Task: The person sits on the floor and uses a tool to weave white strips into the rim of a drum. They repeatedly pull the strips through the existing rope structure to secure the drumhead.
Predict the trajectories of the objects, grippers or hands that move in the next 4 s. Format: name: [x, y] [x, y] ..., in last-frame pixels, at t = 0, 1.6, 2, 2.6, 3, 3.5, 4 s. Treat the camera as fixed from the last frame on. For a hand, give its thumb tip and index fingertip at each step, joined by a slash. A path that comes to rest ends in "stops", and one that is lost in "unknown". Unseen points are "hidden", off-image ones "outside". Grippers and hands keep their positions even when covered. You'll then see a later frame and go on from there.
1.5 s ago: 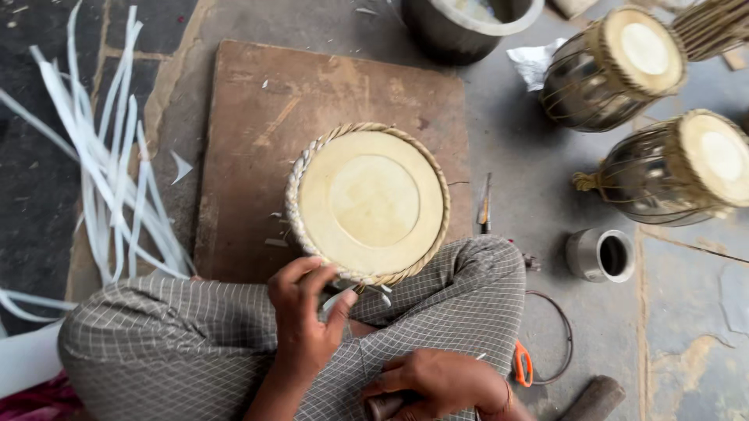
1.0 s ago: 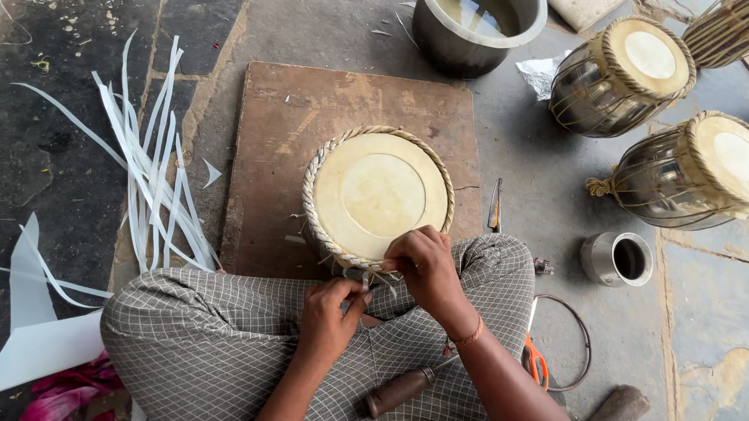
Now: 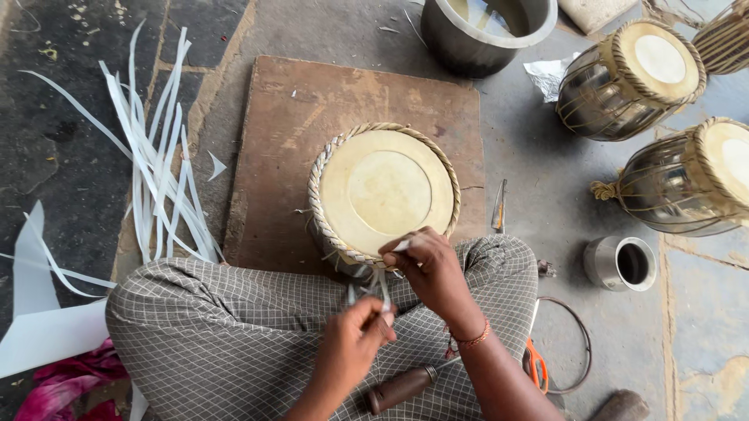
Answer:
wooden-handled awl: [400, 389] [400, 389] [400, 389] [497, 180] [399, 145] [386, 165] [399, 190]
white plastic strip: [382, 287] [448, 298] [456, 275] [423, 255] stops
left hand: [389, 314]/[392, 313] [385, 282]/[389, 290] [348, 279]/[343, 275] [382, 240]/[381, 224] [377, 230]/[377, 216] [367, 226]/[368, 215] [373, 229]/[371, 216]
right hand: [382, 260]/[387, 252] [422, 217]/[410, 230] [458, 303]/[446, 299] [505, 173]/[526, 155] [406, 162]/[433, 136] [382, 166]/[389, 149] [392, 175]/[387, 171]

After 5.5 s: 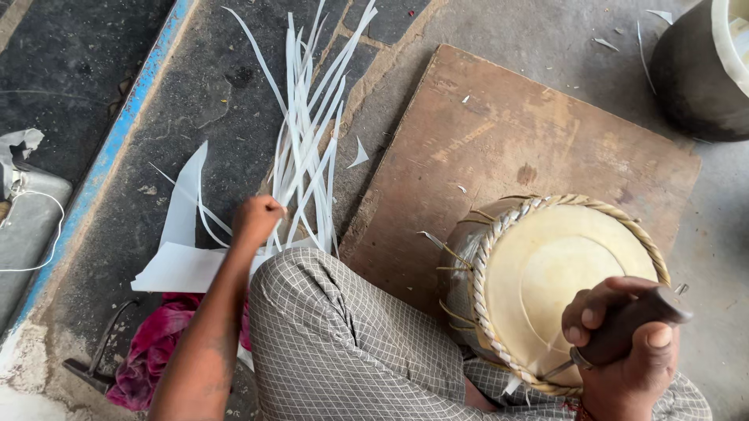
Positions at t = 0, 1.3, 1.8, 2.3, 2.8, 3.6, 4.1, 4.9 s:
wooden-handled awl: [626, 327] [593, 354] [593, 354] [593, 354] [589, 351] [563, 308] [564, 308] [572, 335]
white plastic strip: [279, 210] outside outside outside outside [487, 387] [490, 391] outside
left hand: [284, 211]/[280, 213] outside [334, 370]/[337, 350] [484, 406]/[480, 398] [486, 385]/[485, 380] [479, 381]/[477, 375] [483, 388]/[481, 382] [496, 390]/[525, 399]
right hand: [666, 336]/[615, 300] outside outside [503, 407]/[511, 400] [590, 345]/[646, 316] [551, 293]/[576, 271] [553, 294]/[578, 271] [603, 336]/[604, 268]

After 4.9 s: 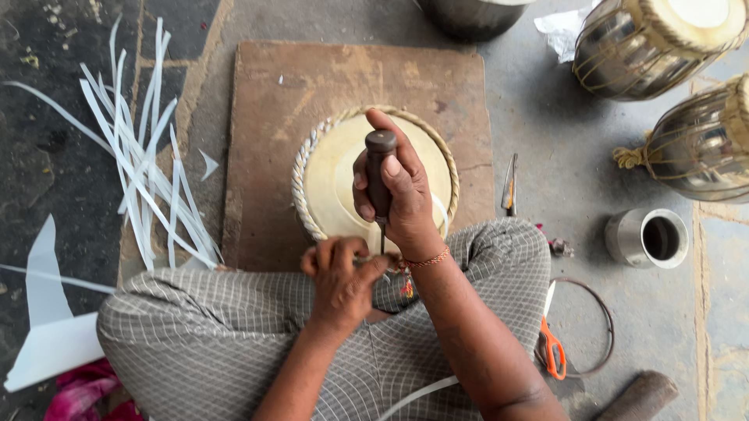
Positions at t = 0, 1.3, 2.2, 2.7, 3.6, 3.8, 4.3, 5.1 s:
wooden-handled awl: [380, 178] [438, 375] [438, 375] [438, 375] [438, 375] [438, 375] [438, 375] [483, 276]
white plastic strip: [419, 393] [386, 332] [499, 322] [473, 283] [472, 300] [468, 302] [527, 187] [430, 151]
left hand: [375, 263]/[394, 256] [385, 325]/[376, 321] [375, 307]/[385, 300] [377, 266]/[381, 273] [381, 256]/[384, 262] [384, 253]/[383, 262] [384, 256]/[382, 265] [385, 260]/[387, 235]
right hand: [380, 158]/[373, 114] [436, 201]/[432, 207] [454, 224]/[439, 211] [416, 218]/[408, 223] [390, 220]/[389, 220] [387, 221]/[386, 219] [514, 132]/[504, 123] [483, 276]/[471, 241]

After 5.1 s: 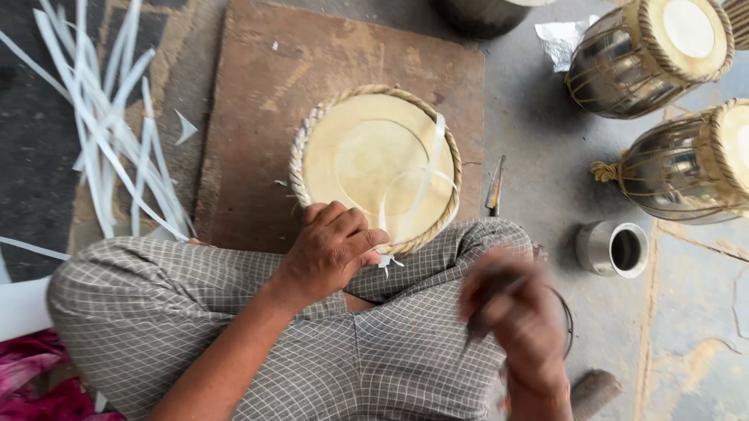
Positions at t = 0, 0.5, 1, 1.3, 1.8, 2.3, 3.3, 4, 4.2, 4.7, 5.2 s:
wooden-handled awl: [491, 302] [507, 205] [492, 213] [498, 273] [415, 327] [396, 333] [396, 333] [396, 333] [395, 335] [392, 331] [461, 370]
white plastic strip: [438, 174] [438, 174] [438, 174] [438, 174] [438, 174] [409, 198] [307, 192] [350, 200] [324, 86] [315, 90] [402, 134]
left hand: [380, 266]/[386, 241] [395, 264]/[385, 235] [394, 266]/[382, 234] [394, 271]/[380, 241] [386, 259]/[376, 240] [396, 196]/[399, 186] [368, 249]/[367, 261] [399, 270]/[384, 275] [373, 227]/[352, 234] [377, 228]/[359, 235] [387, 247]/[379, 242]
right hand: [492, 303]/[480, 262] [539, 189]/[553, 170] [482, 208]/[511, 182] [486, 291]/[452, 252] [423, 310]/[397, 285] [431, 268]/[447, 234] [418, 321]/[405, 320] [427, 305]/[417, 311] [392, 325]/[399, 297] [386, 332]/[395, 302] [447, 381]/[448, 350]

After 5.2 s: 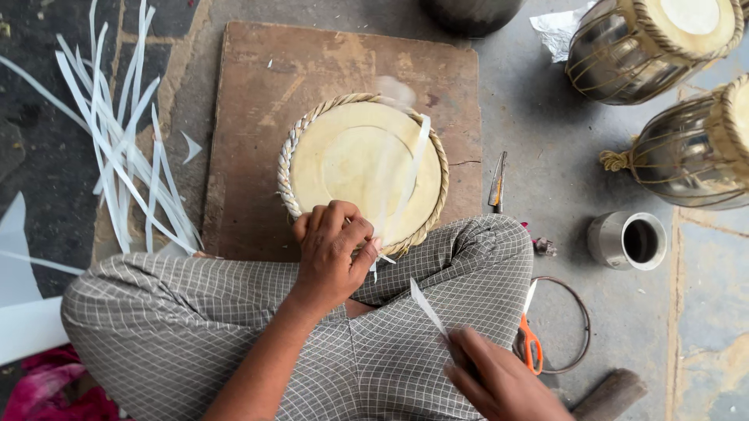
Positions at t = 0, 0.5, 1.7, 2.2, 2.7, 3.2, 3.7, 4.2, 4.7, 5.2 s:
wooden-handled awl: [466, 360] [431, 382] [431, 382] [431, 382] [431, 382] [431, 382] [437, 392] [530, 180] [463, 144] [490, 272]
white plastic strip: [390, 129] [359, 131] [436, 288] [423, 304] [386, 266] [388, 262] [420, 296] stops
left hand: [378, 240]/[370, 235] [378, 259]/[375, 244] [374, 269]/[369, 240] [367, 263]/[368, 245] [357, 270]/[374, 248] [357, 265]/[373, 252] [365, 265]/[373, 251] [381, 258]/[378, 247] stops
right hand: [449, 371]/[450, 340] [384, 261]/[392, 264] [427, 253]/[400, 285] [395, 271]/[390, 287] [389, 265]/[397, 279] [390, 264]/[400, 281] [430, 395]/[427, 372] [561, 165]/[559, 134] [483, 116]/[484, 113] [496, 287]/[491, 261]

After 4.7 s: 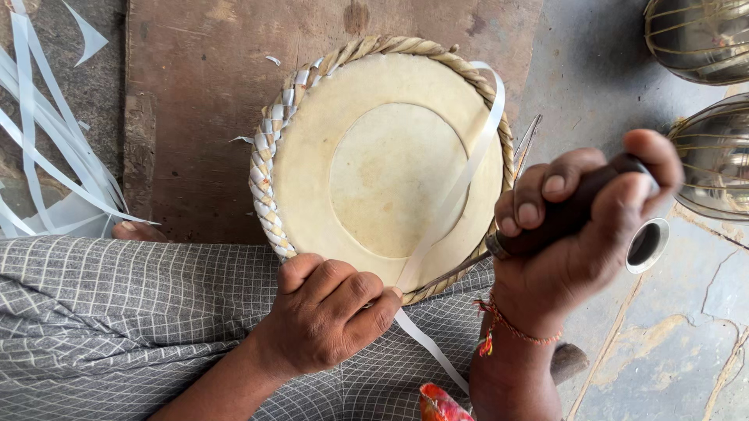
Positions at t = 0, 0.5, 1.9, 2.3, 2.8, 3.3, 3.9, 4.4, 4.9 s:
wooden-handled awl: [568, 213] [529, 359] outside outside outside outside [404, 393] outside outside
white plastic strip: [482, 143] [482, 143] [421, 322] [424, 273] [420, 211] [455, 192] [438, 82] [465, 129] [484, 138]
left hand: [397, 306]/[394, 300] [393, 311]/[391, 305] [428, 341]/[447, 324] [444, 373]/[449, 365] [438, 400]/[444, 362] [436, 408]/[421, 394] [386, 288]/[366, 293] [404, 295]/[390, 297] [382, 309]/[398, 295]
right hand: [634, 198]/[617, 172] [532, 379]/[535, 347] [446, 391]/[422, 378] [473, 380]/[453, 365] outside/[422, 411] [432, 413]/[434, 395] [386, 390]/[399, 329] [405, 398]/[384, 346] outside

